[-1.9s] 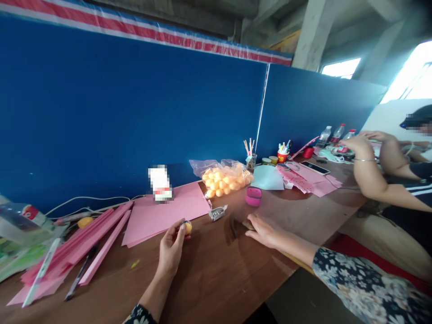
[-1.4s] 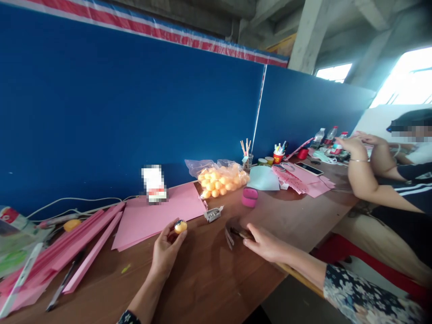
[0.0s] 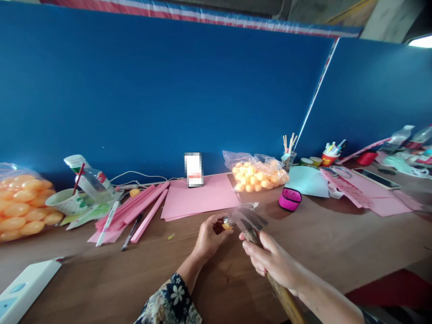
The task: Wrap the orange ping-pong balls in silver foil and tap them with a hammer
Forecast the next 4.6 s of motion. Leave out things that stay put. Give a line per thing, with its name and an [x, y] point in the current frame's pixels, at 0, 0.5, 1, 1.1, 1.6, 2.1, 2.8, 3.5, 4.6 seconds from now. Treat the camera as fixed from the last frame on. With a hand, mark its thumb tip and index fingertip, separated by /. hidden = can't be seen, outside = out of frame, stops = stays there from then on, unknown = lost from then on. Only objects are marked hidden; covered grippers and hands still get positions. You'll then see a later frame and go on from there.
claw hammer with wooden handle: [269, 270] [271, 267] [268, 267] [267, 266] [268, 267] [305, 250] [324, 246] [316, 242] [316, 242]
right hand: [247, 239]/[243, 237] [248, 235]/[244, 234] [246, 236]/[244, 235] [245, 237]/[243, 236] [246, 236]/[244, 238] [288, 244]/[283, 236] [294, 235]/[287, 229] [249, 205]/[249, 211] [251, 199]/[253, 203]

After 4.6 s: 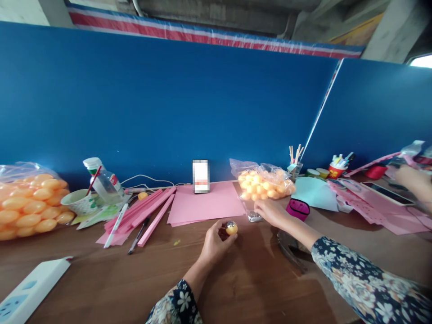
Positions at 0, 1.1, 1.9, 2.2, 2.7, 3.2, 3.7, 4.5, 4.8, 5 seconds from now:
orange ping-pong ball with silver patch: [231, 229] [224, 221] [226, 222] stops
left hand: [236, 235]/[233, 222] [229, 225]/[223, 214] [231, 228]/[225, 214] stops
right hand: [257, 208]/[259, 212] [233, 221]/[233, 222] [235, 223]/[236, 224] [234, 224]/[234, 225] stops

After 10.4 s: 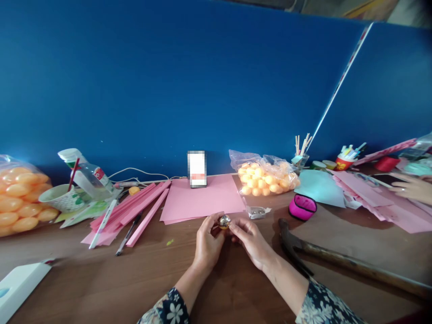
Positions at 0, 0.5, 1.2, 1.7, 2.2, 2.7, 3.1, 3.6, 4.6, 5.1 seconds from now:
right hand: [231, 224]/[232, 230] [231, 224]/[231, 230] [232, 225]/[232, 230] [232, 225]/[232, 229] [232, 225]/[232, 230] [231, 225]/[231, 231] [232, 225]/[231, 230] [232, 225]/[231, 230] [235, 220]/[234, 218] [328, 241]/[323, 241]

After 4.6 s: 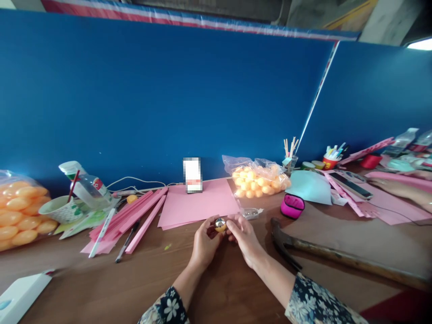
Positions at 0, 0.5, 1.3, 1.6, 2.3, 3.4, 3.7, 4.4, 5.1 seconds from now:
claw hammer with wooden handle: [323, 253] [323, 253] [323, 253] [323, 253] [328, 254] [296, 287] [279, 284] [267, 279] [270, 282]
orange ping-pong ball with silver patch: [220, 224] [219, 225] [220, 225] [220, 225] [220, 225] [224, 228] [227, 230] stops
left hand: [225, 233]/[221, 217] [225, 230]/[218, 216] [226, 230]/[217, 215] [226, 230]/[217, 215] [225, 230]/[216, 215] [230, 234]/[222, 218] [232, 238]/[227, 221] stops
right hand: [229, 222]/[229, 220] [311, 235]/[308, 236] [313, 280]/[310, 272] [314, 269]/[306, 281] [322, 252]/[313, 248] [285, 278]/[281, 271] [268, 270]/[262, 266] [255, 267]/[248, 260] [256, 268]/[251, 264]

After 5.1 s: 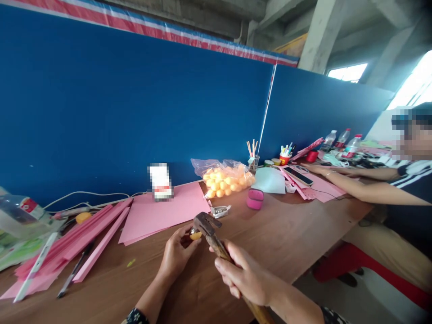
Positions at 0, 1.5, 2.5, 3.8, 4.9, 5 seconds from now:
claw hammer with wooden handle: [234, 270] [234, 274] [235, 267] [268, 252] [276, 239] [275, 239]
left hand: [200, 240]/[196, 224] [200, 238]/[196, 221] [199, 237]/[200, 224] [190, 231]/[195, 226] [193, 232]/[195, 226] [193, 231]/[196, 227]
right hand: [216, 259]/[213, 257] [222, 263]/[217, 256] [220, 255]/[215, 247] [262, 254]/[255, 244] [267, 238]/[264, 235] [267, 238]/[265, 235]

